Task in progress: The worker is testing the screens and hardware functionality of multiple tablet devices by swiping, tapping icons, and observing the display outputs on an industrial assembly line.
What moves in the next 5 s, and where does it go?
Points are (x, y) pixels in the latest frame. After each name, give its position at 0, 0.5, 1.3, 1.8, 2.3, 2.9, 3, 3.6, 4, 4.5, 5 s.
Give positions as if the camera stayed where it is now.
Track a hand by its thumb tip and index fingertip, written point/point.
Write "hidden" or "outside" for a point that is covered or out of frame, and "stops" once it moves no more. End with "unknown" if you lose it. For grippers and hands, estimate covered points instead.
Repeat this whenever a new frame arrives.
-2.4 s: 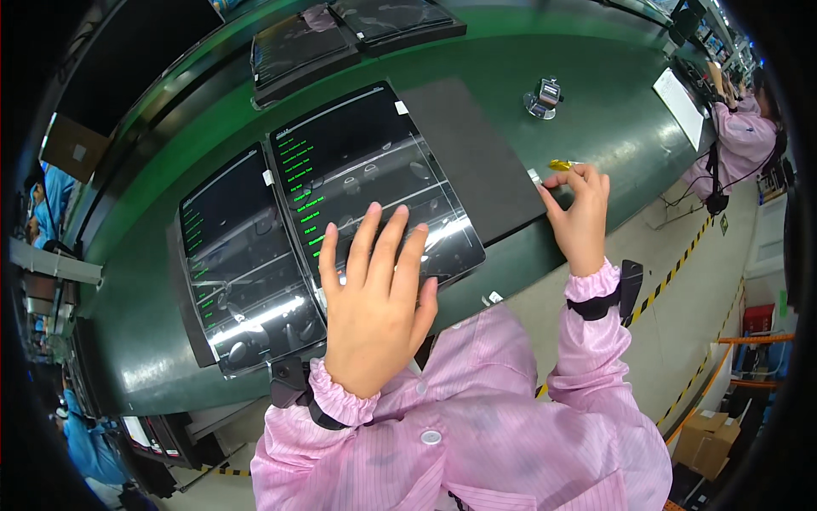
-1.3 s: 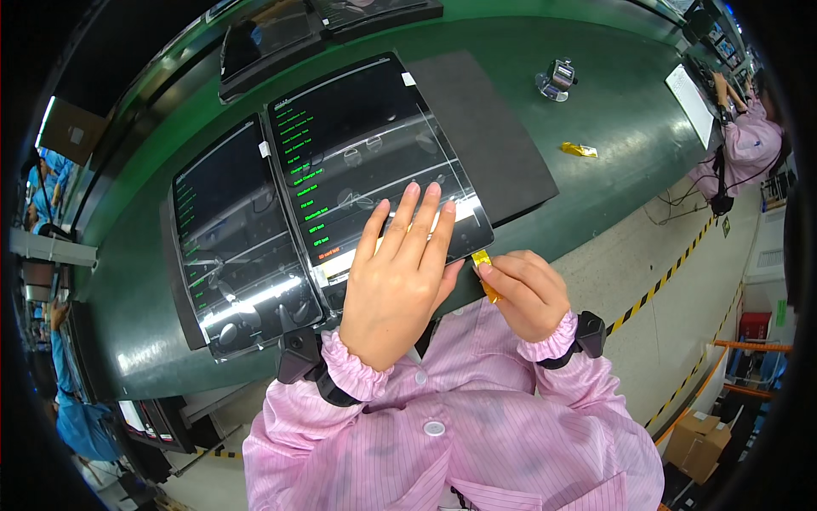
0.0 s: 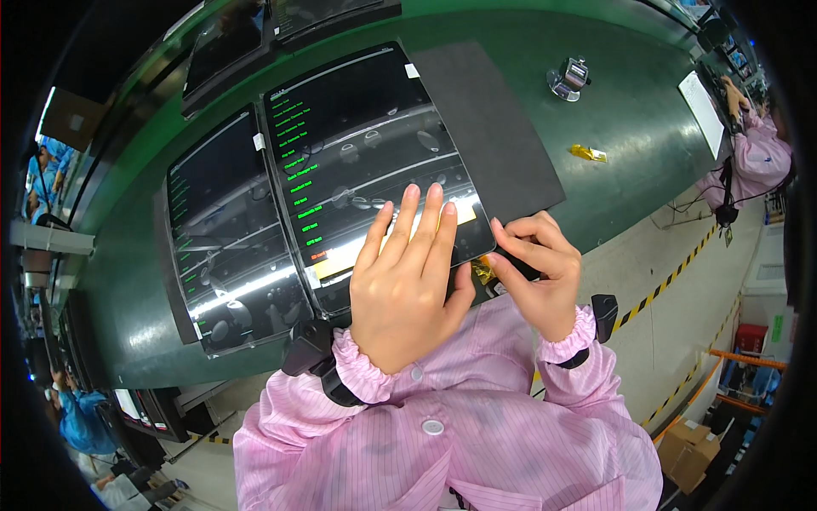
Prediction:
black tablet with protective film: (227, 41) (227, 41) (205, 67) (174, 94) (130, 345) stops
black tablet with protective film: (325, 10) (325, 10) (307, 14) (281, 22) (136, 234) (114, 255) (115, 247) stops
black foam tray: (274, 38) (274, 38) (261, 53) (234, 65) (141, 289) (127, 302) stops
test card with yellow tape tab: (483, 270) (475, 274) (460, 284) (460, 284) (460, 284) (460, 284) (460, 284) (478, 252) (579, 159) stops
left hand: (450, 266)/(453, 205) (389, 331)/(360, 210) (170, 99)/(175, 114) (142, 125)/(152, 136) (154, 389)/(143, 385) (152, 377)/(148, 392) (151, 382)/(157, 400) (469, 266)/(420, 180) (257, 224)/(247, 168) (199, 201)/(200, 152) (195, 221)/(201, 171)
right hand: (490, 258)/(491, 225) (479, 259)/(467, 215) outside/(378, 13) (291, 6)/(316, 20) (142, 193)/(167, 170) (123, 291)/(111, 234) (239, 381)/(203, 281) (485, 262)/(477, 277) (590, 134)/(599, 143) (406, 76)/(401, 54) (455, 157)/(443, 149)

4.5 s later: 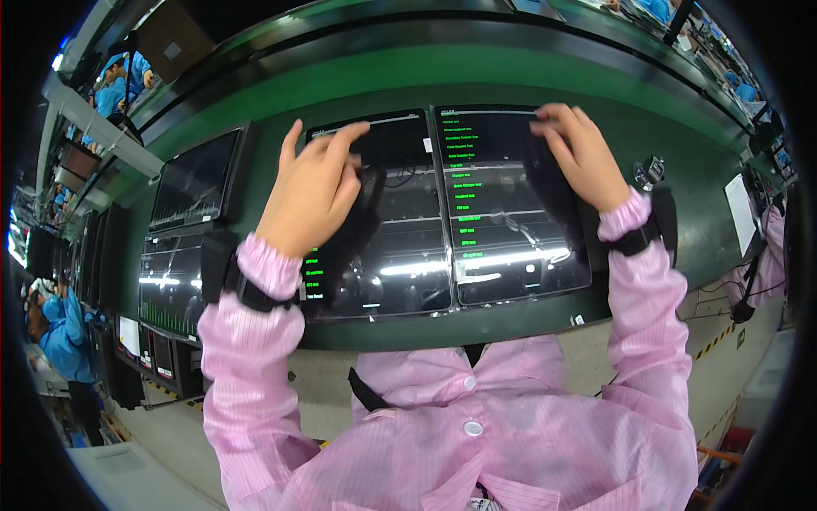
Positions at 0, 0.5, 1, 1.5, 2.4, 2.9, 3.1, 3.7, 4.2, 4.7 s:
black tablet with protective film: (377, 215) (377, 215) (377, 215) (377, 215) (377, 215) (377, 215) (377, 215) (377, 215) (377, 215) (373, 159)
black tablet with protective film: (511, 207) (511, 207) (511, 207) (511, 207) (511, 207) (511, 207) (511, 207) (511, 207) (511, 207) (507, 153)
black foam tray: (444, 211) (444, 211) (444, 211) (444, 211) (444, 211) (444, 211) (444, 211) (444, 211) (444, 211) (443, 165)
left hand: (344, 170)/(362, 126) (342, 186)/(369, 144) (332, 313)/(360, 289) (366, 321)/(399, 308) (325, 246)/(341, 202) (322, 244)/(346, 200) (345, 242)/(375, 200) (329, 272)/(319, 209) (384, 329)/(322, 241) (448, 248)/(497, 187)
right hand: (547, 137)/(546, 117) (581, 211)/(572, 203) (599, 243)/(591, 237) (611, 263)/(606, 270) (573, 209)/(565, 185) (574, 215)/(565, 188) (607, 212)/(605, 191) (657, 174)/(668, 155) (586, 285)/(617, 187) (621, 282)/(652, 239)

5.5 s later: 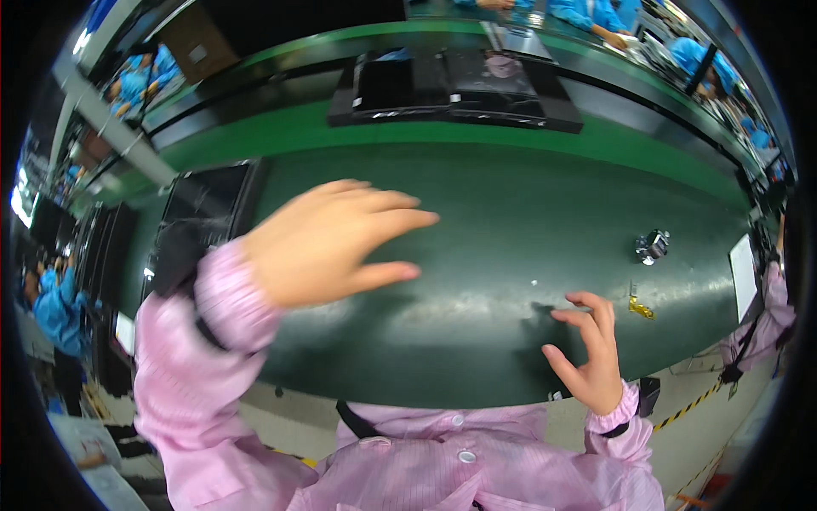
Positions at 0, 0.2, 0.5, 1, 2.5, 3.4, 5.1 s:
black tablet with protective film: (153, 262) (153, 262) (174, 316) (178, 318) (375, 269) stops
black tablet with protective film: (207, 198) (207, 198) (204, 213) (200, 215) (521, 264) (522, 285) (528, 286)
black foam tray: (204, 227) (204, 227) (192, 270) (192, 270) (464, 295) stops
test card with yellow tape tab: (641, 308) (641, 308) (641, 308) (641, 308) (614, 343) (573, 399) (576, 384)
left hand: (405, 270)/(424, 216) (120, 350)/(94, 340) (188, 338)/(171, 340) (193, 344)/(180, 341) (549, 363)/(566, 303) (530, 374)/(564, 332) (540, 374)/(561, 330)
right hand: (553, 344)/(566, 313) (489, 362)/(486, 330) (443, 374)/(436, 344) (460, 374)/(458, 349) (607, 344)/(619, 340) (557, 404)/(571, 390) (569, 375)/(582, 344)

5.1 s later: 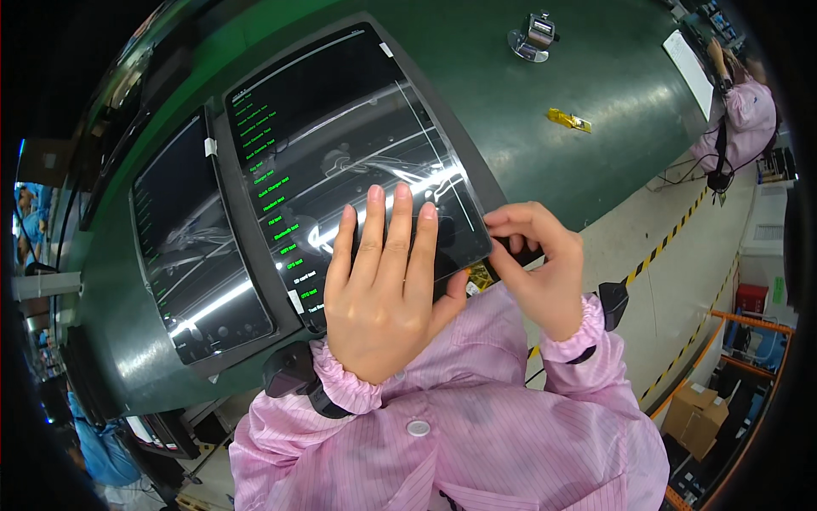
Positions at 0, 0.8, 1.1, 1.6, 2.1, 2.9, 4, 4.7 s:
black tablet with protective film: (194, 243) (194, 243) (194, 243) (221, 243) (225, 257) (224, 262) (220, 268) (215, 255)
test card with yellow tape tab: (480, 275) (473, 257) stops
test card with yellow tape tab: (569, 121) (569, 121) (559, 106) (391, 372) (325, 380) (312, 354) hidden (303, 344)
left hand: (439, 269)/(426, 202) (438, 255)/(425, 193) (439, 253)/(426, 176) (281, 330)/(242, 285) (302, 336)/(267, 290) (315, 351)/(271, 300) (295, 345)/(271, 306) (281, 345)/(208, 250)
right hand: (489, 253)/(482, 207) (527, 210)/(523, 181) (573, 118)/(575, 103) (406, 358)/(398, 344) (337, 358)/(348, 364) (345, 331)/(349, 320) (336, 341)/(310, 307) (420, 260)/(399, 223)

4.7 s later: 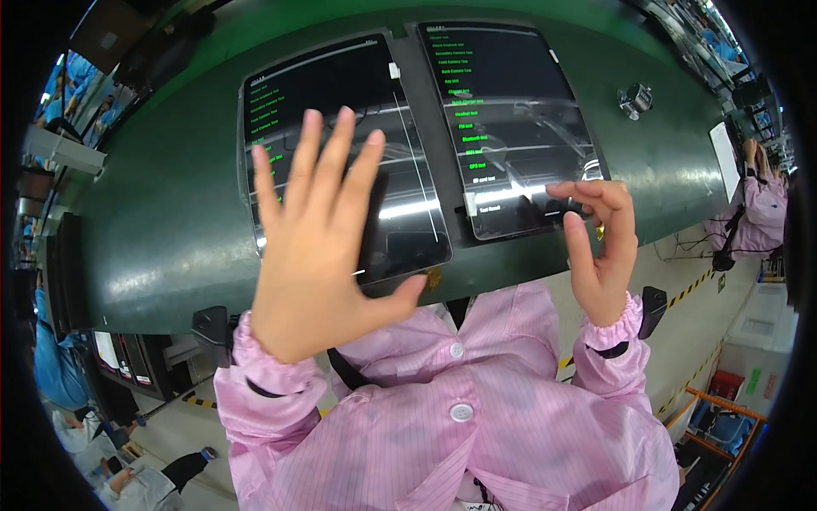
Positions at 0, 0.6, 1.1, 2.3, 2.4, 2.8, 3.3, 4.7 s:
black tablet with protective film: (342, 160) (342, 160) (337, 157) (340, 138) stops
black foam tray: (435, 141) (435, 141) (429, 129) (430, 119) stops
test card with yellow tape tab: (434, 276) (434, 276) (434, 276) hidden hidden (630, 204) (622, 164) (622, 164)
left hand: (393, 274)/(382, 139) (281, 296)/(273, 245) (342, 289)/(221, 197) (437, 303)/(443, 257) (452, 285)/(440, 223) (470, 236)/(469, 155) (557, 237)/(567, 162) (315, 92)/(323, 47)
right hand: (561, 220)/(569, 182) (609, 208)/(610, 190) (622, 193)/(623, 149) (448, 259)/(432, 253) (436, 254)/(429, 260) (609, 224)/(603, 230) (581, 231)/(571, 252) (547, 42)/(538, 32)

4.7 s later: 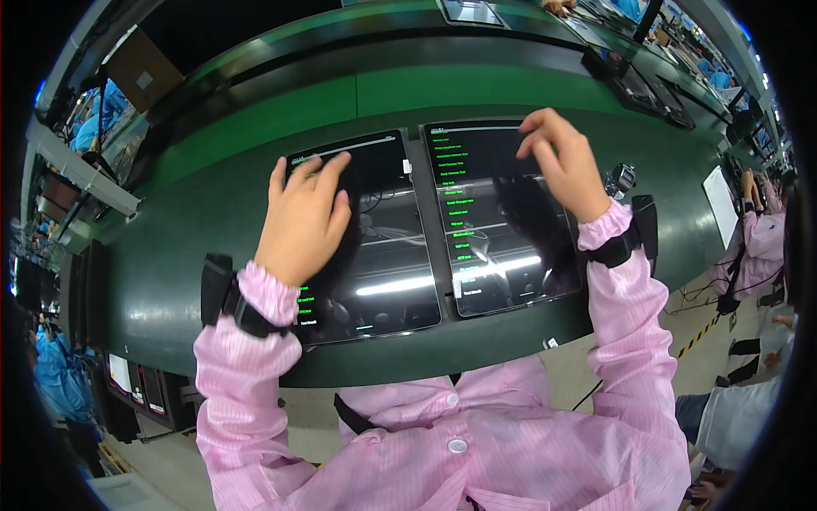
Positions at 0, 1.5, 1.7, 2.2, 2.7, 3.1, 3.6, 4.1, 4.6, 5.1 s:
black tablet with protective film: (361, 236) (361, 236) (361, 236) (361, 236) (361, 236) (361, 236) (361, 236) (352, 236) (315, 179) (304, 82)
black tablet with protective film: (504, 217) (504, 217) (504, 217) (504, 217) (504, 217) (504, 217) (504, 217) (497, 213) (453, 148) (390, 65)
black foam tray: (431, 226) (431, 226) (431, 226) (431, 226) (431, 226) (431, 226) (431, 226) (425, 223) (378, 159) (355, 73)
left hand: (336, 194)/(343, 153) (347, 333)/(384, 307) (318, 309)/(347, 270) (310, 261)/(333, 220) (329, 257)/(367, 215) (331, 262)/(368, 217) (309, 305)/(316, 257) (411, 351)/(401, 281) (429, 238)/(448, 182) (343, 111)/(351, 59)
right hand: (536, 140)/(529, 131) (596, 263)/(589, 258) (559, 234)/(550, 212) (561, 221)/(557, 201) (574, 218)/(570, 200) (636, 209)/(637, 186) (615, 194)/(633, 163) (577, 275)/(610, 181) (598, 259)/(623, 168) (659, 152)/(666, 133)

